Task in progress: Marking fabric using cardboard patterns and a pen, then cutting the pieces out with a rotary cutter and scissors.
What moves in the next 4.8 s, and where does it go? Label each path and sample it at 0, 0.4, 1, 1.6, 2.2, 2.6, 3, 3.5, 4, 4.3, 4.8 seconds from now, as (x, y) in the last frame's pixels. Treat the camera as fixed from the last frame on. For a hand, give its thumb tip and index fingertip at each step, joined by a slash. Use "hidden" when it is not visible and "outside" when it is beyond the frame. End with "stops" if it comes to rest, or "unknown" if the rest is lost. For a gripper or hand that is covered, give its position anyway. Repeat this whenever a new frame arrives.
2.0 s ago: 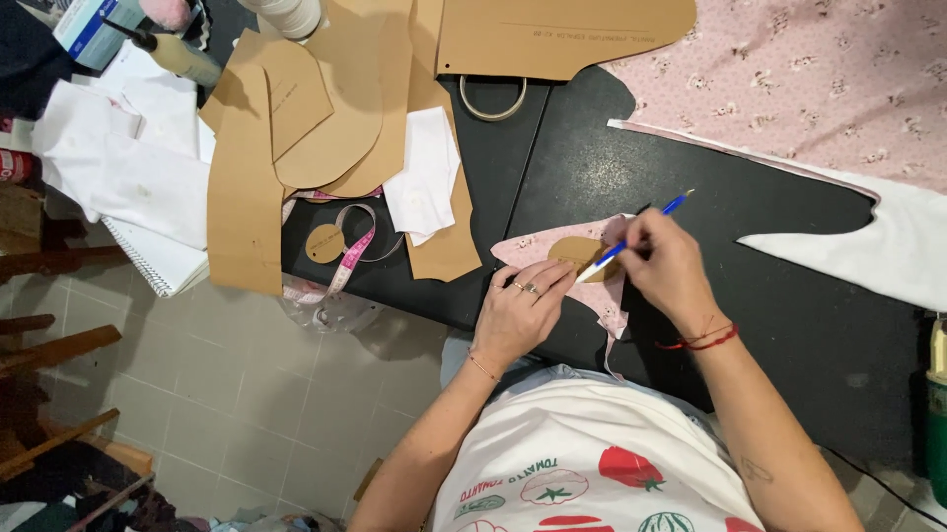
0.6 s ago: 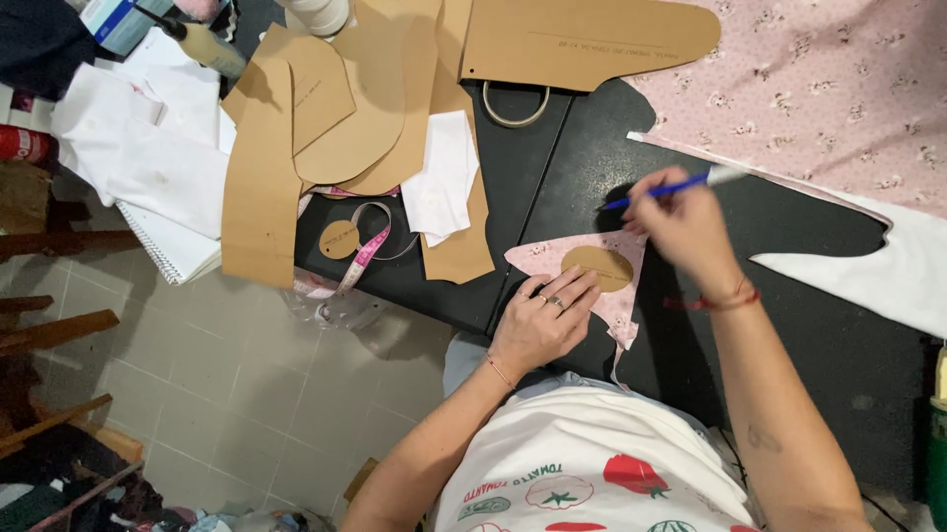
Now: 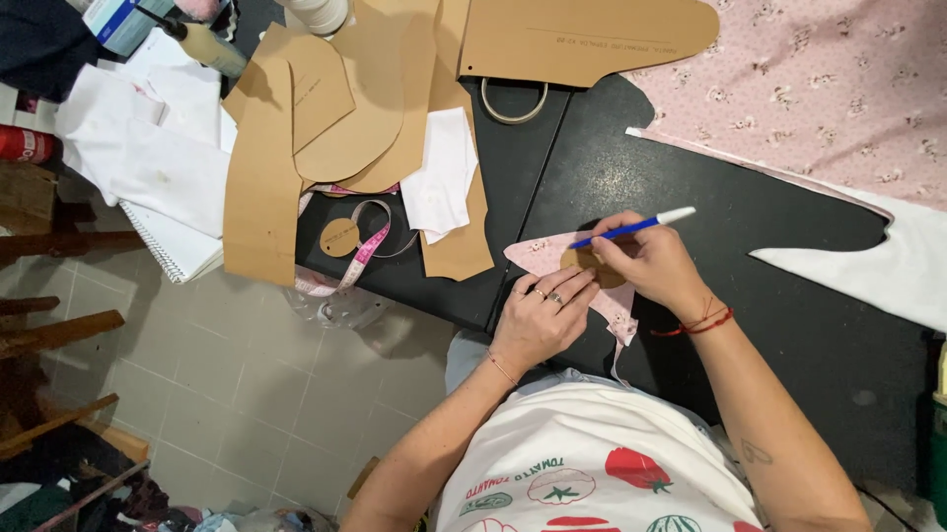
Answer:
blue pen with white cap: (633, 228) (681, 300) (632, 281) (688, 284) (743, 319) stops
oval cardboard pattern: (595, 266) (595, 265) (595, 263) (598, 266) (594, 268) (611, 281) (599, 246) (597, 215) stops
small pink floral fabric scrap: (607, 299) (607, 299) (607, 299) (607, 299) (607, 299) (607, 299) (597, 283) (599, 265) stops
orange-handled scissors: hidden hidden hidden hidden hidden hidden hidden (415, 197) (444, 206) (516, 274) (634, 358)
long cardboard pattern with notched end: (457, 244) (457, 244) (457, 244) (457, 244) (457, 244) (457, 244) (457, 244) (420, 162) (438, 173) (439, 218) (438, 219)
small white fabric piece: (441, 174) (441, 174) (441, 174) (441, 174) (441, 174) (441, 174) (441, 174) (429, 128) (432, 135) (437, 142) (437, 149)
left hand: (584, 301)/(600, 285) (601, 308)/(612, 281) (568, 257)/(582, 261) (573, 261)/(592, 268) (606, 278)/(613, 247) (621, 285)/(615, 265) (539, 274)/(542, 243) (355, 178)/(370, 170) (370, 182)/(387, 179) (432, 193)/(444, 191) (591, 225)/(592, 194)
right hand: (595, 247)/(593, 238) (647, 286)/(643, 275) (600, 280)/(594, 269) (652, 287)/(647, 282) (742, 335)/(756, 352) (711, 331)/(735, 315) (621, 253)/(642, 229) (519, 248)/(519, 233) (455, 245)/(473, 213) (521, 337)/(537, 298) (582, 388)/(590, 389)

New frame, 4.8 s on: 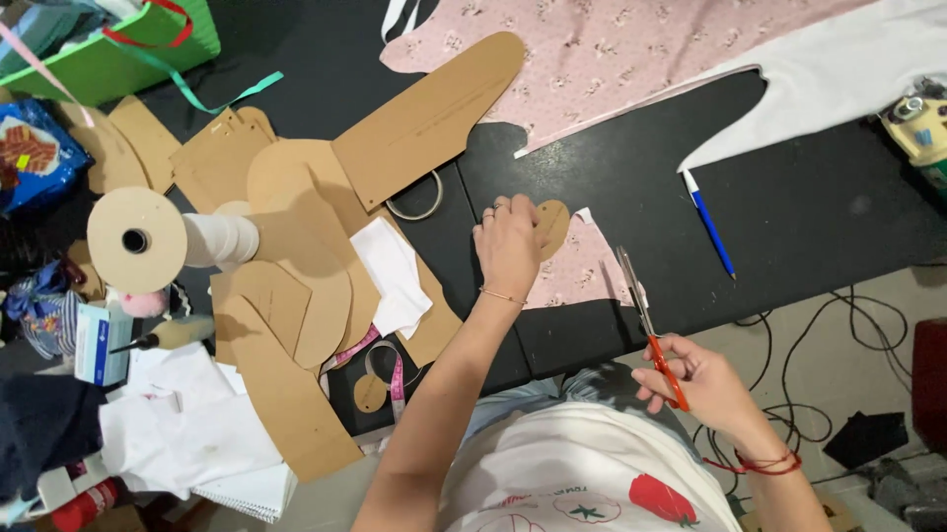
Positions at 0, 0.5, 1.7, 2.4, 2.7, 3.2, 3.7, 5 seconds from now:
oval cardboard pattern: (547, 229) (548, 233) (461, 245) stops
small pink floral fabric scrap: (577, 270) (577, 270) (571, 232) (530, 248) (530, 256) (538, 255) (556, 268) (544, 287)
orange-handled scissors: (650, 331) (659, 312) (689, 312) (627, 331) (636, 327) (637, 323) (648, 328) (636, 334)
left hand: (544, 241)/(526, 223) (540, 238)/(525, 216) (574, 244)/(568, 209) (568, 282)/(543, 250) (574, 283)/(547, 245) (583, 288)/(546, 247) (603, 308)/(583, 273) (555, 281)/(555, 267)
right hand: (635, 375)/(642, 369) (635, 357)/(645, 339) (674, 360)/(654, 347) (633, 401)/(597, 323) (631, 394)/(604, 329) (625, 386)/(607, 336) (687, 392)/(611, 331) (643, 380)/(614, 339)

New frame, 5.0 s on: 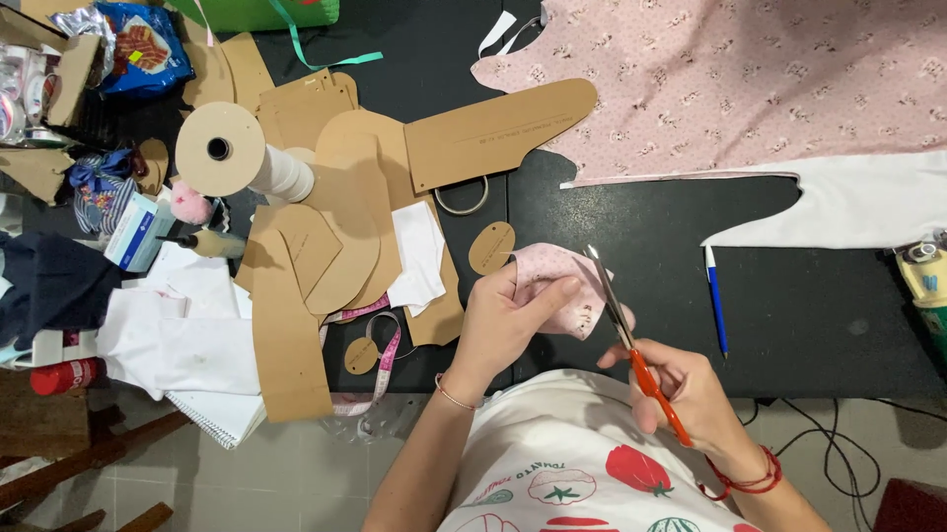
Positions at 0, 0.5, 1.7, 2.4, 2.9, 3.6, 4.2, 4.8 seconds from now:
small pink floral fabric scrap: (564, 287) (552, 296) (550, 318) (553, 259) (555, 265) (535, 260) (556, 273) (546, 264)
left hand: (574, 284)/(577, 275) (558, 281)/(563, 272) (560, 330)/(539, 300) (553, 324)/(553, 241) (581, 299)/(556, 258) (561, 287)/(544, 254) (586, 308)/(568, 275) (561, 282)/(551, 256)
right hand: (622, 400)/(605, 362) (617, 418)/(607, 385) (636, 434)/(610, 394) (606, 406)/(595, 377) (633, 409)/(588, 360) (606, 405)/(596, 374) (613, 389)/(592, 355) (607, 408)/(596, 377)

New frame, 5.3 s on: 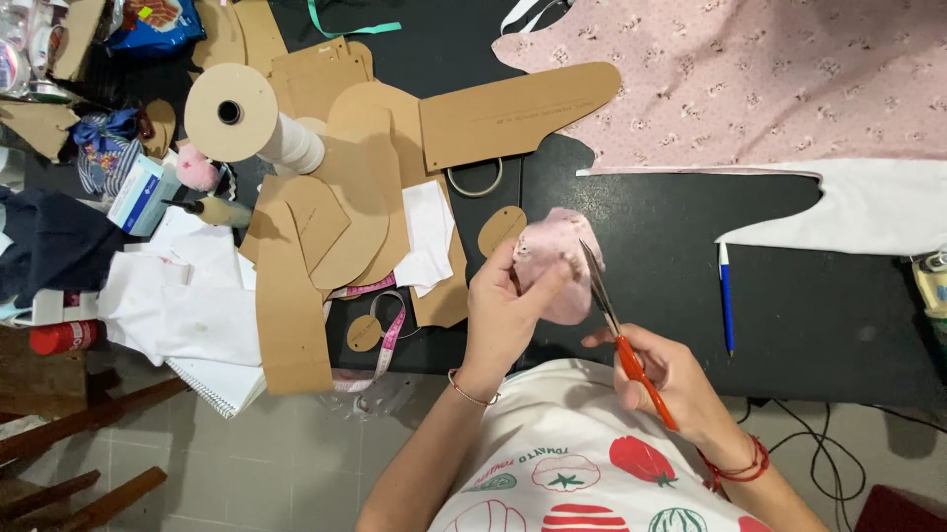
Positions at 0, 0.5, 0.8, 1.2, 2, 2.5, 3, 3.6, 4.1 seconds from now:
small pink floral fabric scrap: (558, 262) (556, 259) (554, 263) (567, 264) (574, 278) (559, 288) (543, 296) (547, 306) (538, 299)
left hand: (564, 266)/(556, 247) (575, 268)/(552, 229) (569, 265)/(557, 239) (584, 279)/(570, 266) (590, 285)/(570, 282) (568, 283)/(556, 289) (560, 289)/(552, 294) (563, 304)/(568, 298) (549, 294)/(545, 294)
right hand: (630, 397)/(587, 346) (601, 384)/(590, 354) (608, 388)/(591, 359) (617, 388)/(589, 342) (635, 393)/(594, 350) (616, 396)/(601, 366) (623, 407)/(600, 373) (627, 409)/(599, 372) (619, 414)/(608, 382)

